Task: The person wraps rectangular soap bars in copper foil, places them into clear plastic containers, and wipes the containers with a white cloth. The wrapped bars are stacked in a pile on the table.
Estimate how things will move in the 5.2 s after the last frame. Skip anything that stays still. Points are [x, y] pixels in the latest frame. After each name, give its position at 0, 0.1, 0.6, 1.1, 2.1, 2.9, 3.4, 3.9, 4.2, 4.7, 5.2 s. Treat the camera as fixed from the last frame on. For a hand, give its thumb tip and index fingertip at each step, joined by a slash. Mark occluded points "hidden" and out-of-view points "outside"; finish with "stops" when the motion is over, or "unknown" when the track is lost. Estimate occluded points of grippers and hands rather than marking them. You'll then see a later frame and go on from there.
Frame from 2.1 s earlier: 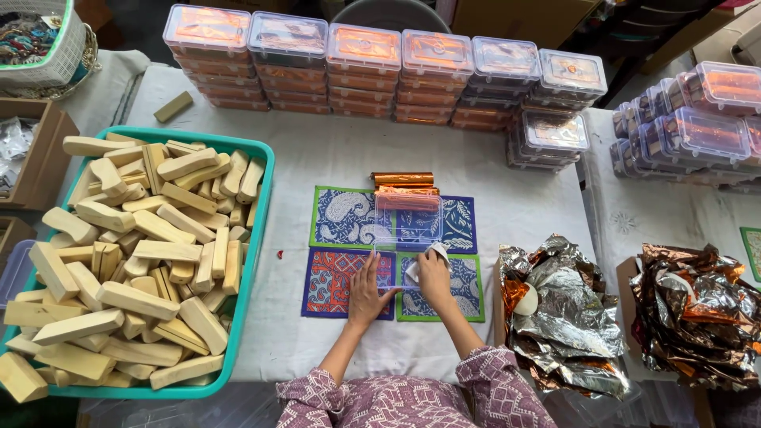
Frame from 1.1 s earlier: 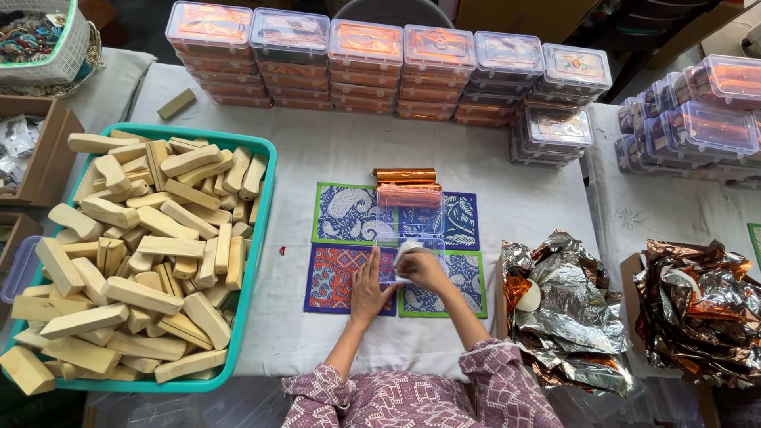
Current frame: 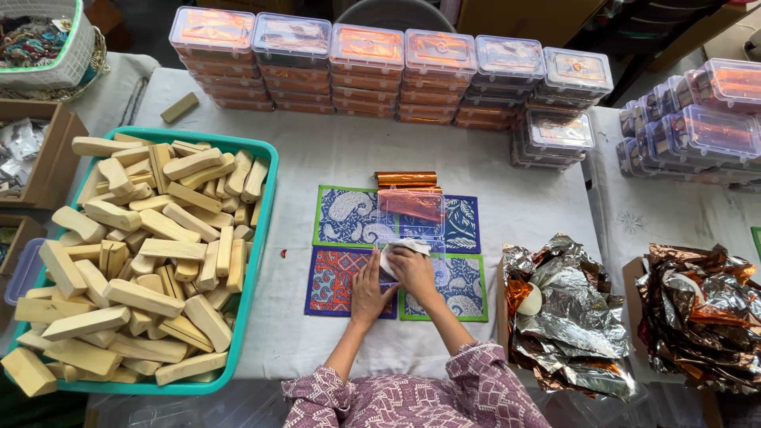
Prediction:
white cloth: [401, 253] [403, 255] [423, 264] [389, 272] [414, 257] [385, 269] [382, 256] [284, 235] stops
copper foil roll: [410, 197] [410, 197] [410, 197] [410, 197] [410, 197] [410, 197] [410, 197] [410, 197] [410, 197] [415, 193] [405, 165]
left hand: [399, 287]/[375, 251] [401, 287]/[375, 251] [403, 287]/[375, 250] [401, 287]/[375, 250] [402, 287]/[374, 250] [401, 286]/[375, 249] [374, 263]/[367, 255] [308, 240]/[276, 233] [370, 204]/[367, 195] [410, 206]/[413, 181] [403, 181]/[393, 163]
right hand: [390, 265]/[388, 256] [399, 268]/[397, 254] [420, 266]/[421, 263] [392, 276]/[388, 271] [418, 260]/[419, 258] [393, 270]/[388, 263] [399, 259]/[396, 254] [382, 290]/[381, 281] [390, 288]/[381, 280] [397, 295]/[382, 280] [387, 295]/[384, 280]

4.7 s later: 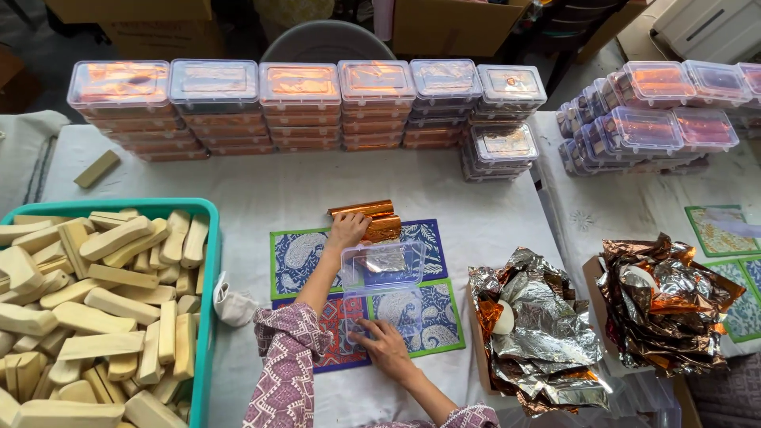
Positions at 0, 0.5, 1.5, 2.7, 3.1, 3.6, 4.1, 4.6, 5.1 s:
clear plastic hinged container: [383, 291] [383, 294] [379, 329] stops
copper foil roll: [373, 228] [358, 205] [367, 282] [365, 294] [373, 305] [377, 310] [378, 315] stops
left hand: [369, 244]/[369, 218] [357, 223]/[344, 206] [354, 295]/[353, 283] [359, 312]/[348, 294] [352, 312]/[350, 301] [351, 317]/[350, 307] [350, 334]/[354, 311] [375, 350]/[365, 322] [362, 325]/[358, 320]
right hand: [369, 346]/[351, 334] [358, 349]/[353, 333] [394, 294]/[391, 283] [383, 311]/[384, 294] [392, 317]/[391, 304] [400, 320]/[398, 308] [406, 315]/[404, 304] [410, 313]/[406, 304] [405, 322]/[401, 300]

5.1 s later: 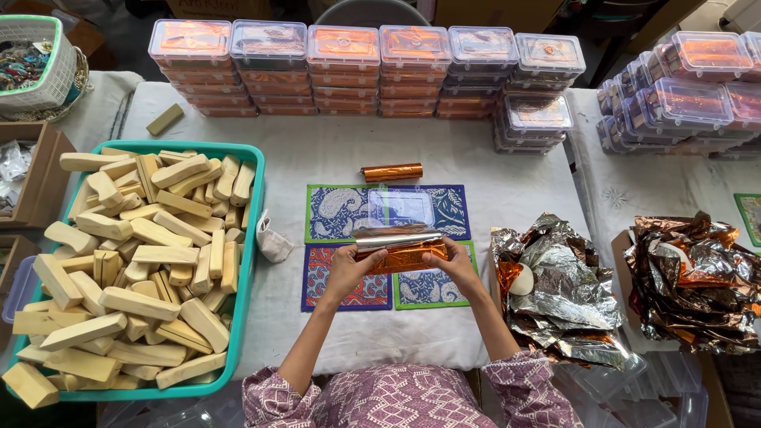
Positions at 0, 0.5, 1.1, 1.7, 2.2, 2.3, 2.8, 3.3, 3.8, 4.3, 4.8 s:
copper foil roll: [402, 254] [402, 260] [404, 258] [403, 261] [409, 263] [412, 262] [416, 265] [414, 265] [410, 256] stops
left hand: [385, 254]/[382, 252] [387, 263]/[383, 254] [391, 268]/[385, 259] [379, 255]/[377, 250] [404, 279]/[400, 239] [403, 276]/[403, 251] [399, 277]/[405, 256] [399, 281]/[401, 261] [404, 268]/[407, 248] [402, 260]/[404, 251] [402, 259]/[396, 248]
right hand: [425, 256]/[423, 239] [425, 255]/[422, 250] [437, 247]/[428, 251] [424, 258]/[419, 251] [424, 256]/[420, 253] [426, 254]/[422, 252] [432, 250]/[424, 254] [432, 254]/[429, 247] [414, 272]/[411, 239] [411, 270]/[412, 248] [412, 268]/[412, 251]

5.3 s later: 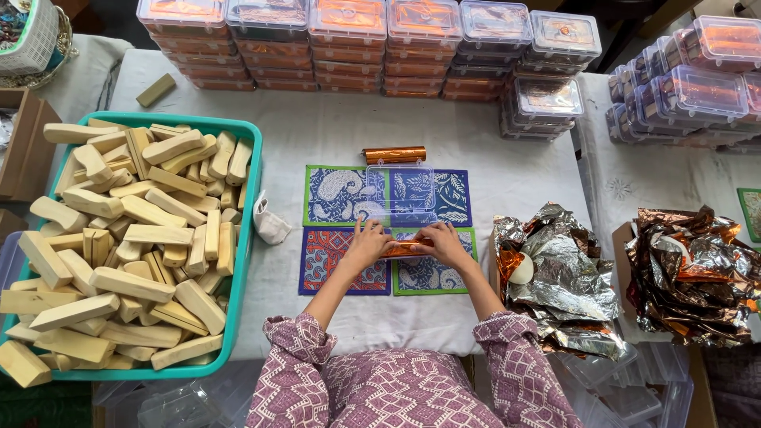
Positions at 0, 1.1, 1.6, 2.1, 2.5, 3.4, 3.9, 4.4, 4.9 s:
copper foil roll: [395, 155] [395, 155] [395, 155] [402, 144] [394, 151] [380, 121] [391, 229] [393, 241] [389, 247]
left hand: [397, 245]/[391, 241] [389, 263]/[386, 238] [387, 236]/[379, 217] [396, 146]/[393, 145] [400, 162]/[397, 146] [368, 120]/[377, 123] [379, 228]/[388, 226] [385, 240]/[394, 235] [388, 240]/[396, 238]
right hand: [410, 249]/[416, 241] [412, 260]/[415, 235] [439, 241]/[450, 222] [449, 240]/[451, 228] [446, 239]/[451, 228] [444, 241]/[449, 232] [433, 222]/[429, 216] [409, 236]/[410, 236] [401, 246]/[402, 240]

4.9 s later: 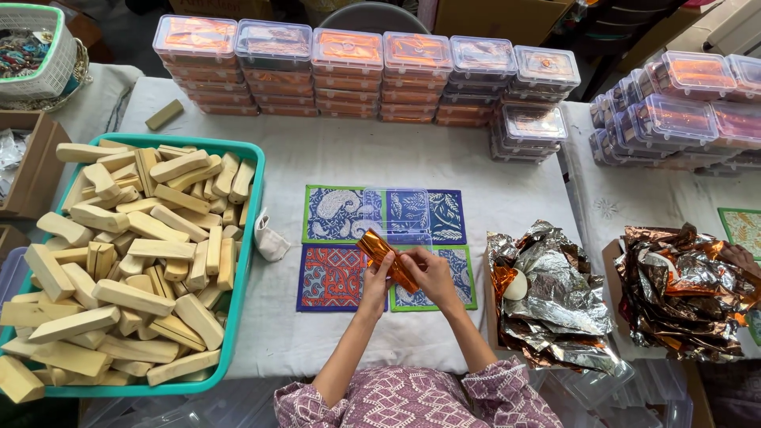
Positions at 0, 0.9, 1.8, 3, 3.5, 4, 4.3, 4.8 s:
left hand: [389, 255]/[396, 253] [363, 247]/[348, 237] [398, 256]/[390, 238] [394, 254]/[382, 243] [387, 246]/[380, 237] [385, 250]/[381, 236] [377, 247]/[373, 230] [376, 249]/[371, 241]
right hand: [402, 260]/[403, 254] [405, 274]/[406, 254] [411, 251]/[406, 243] [411, 239]/[414, 240] [411, 242]/[411, 237] [424, 244]/[420, 229] [428, 241]/[425, 229] [426, 243]/[425, 233]

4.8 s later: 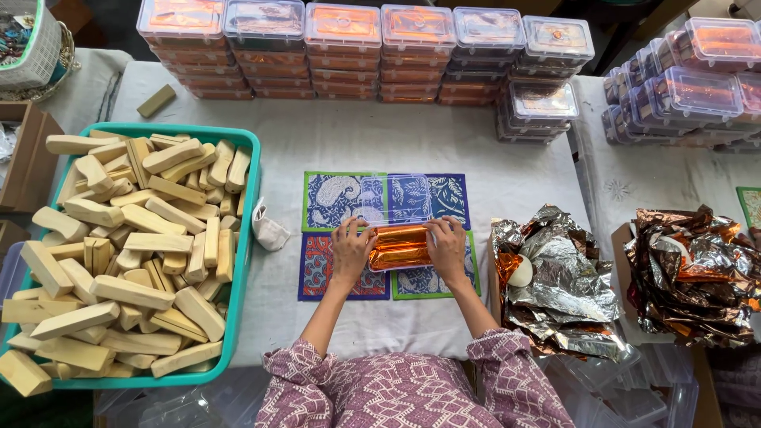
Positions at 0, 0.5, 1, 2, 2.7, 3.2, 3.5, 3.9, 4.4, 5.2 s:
copper foil roll: [400, 258] [400, 258] [401, 254] [399, 254] [399, 254] [399, 247] [398, 246] [395, 244] [394, 245] [395, 236]
left hand: [376, 240]/[371, 232] [367, 234]/[359, 228] [367, 227]/[365, 219] [366, 223]/[358, 216] [357, 212]/[359, 217] [375, 229]/[362, 213] [373, 233]/[366, 214] [385, 254]/[375, 220] [388, 266]/[374, 220] [387, 260]/[375, 218]
right hand: [427, 233]/[426, 223] [433, 230]/[445, 211] [434, 232]/[437, 208] [434, 231]/[438, 210] [442, 227]/[433, 213] [427, 229]/[427, 211] [427, 230]/[425, 208] [413, 244]/[416, 216] [409, 269]/[416, 216] [409, 262]/[417, 215]

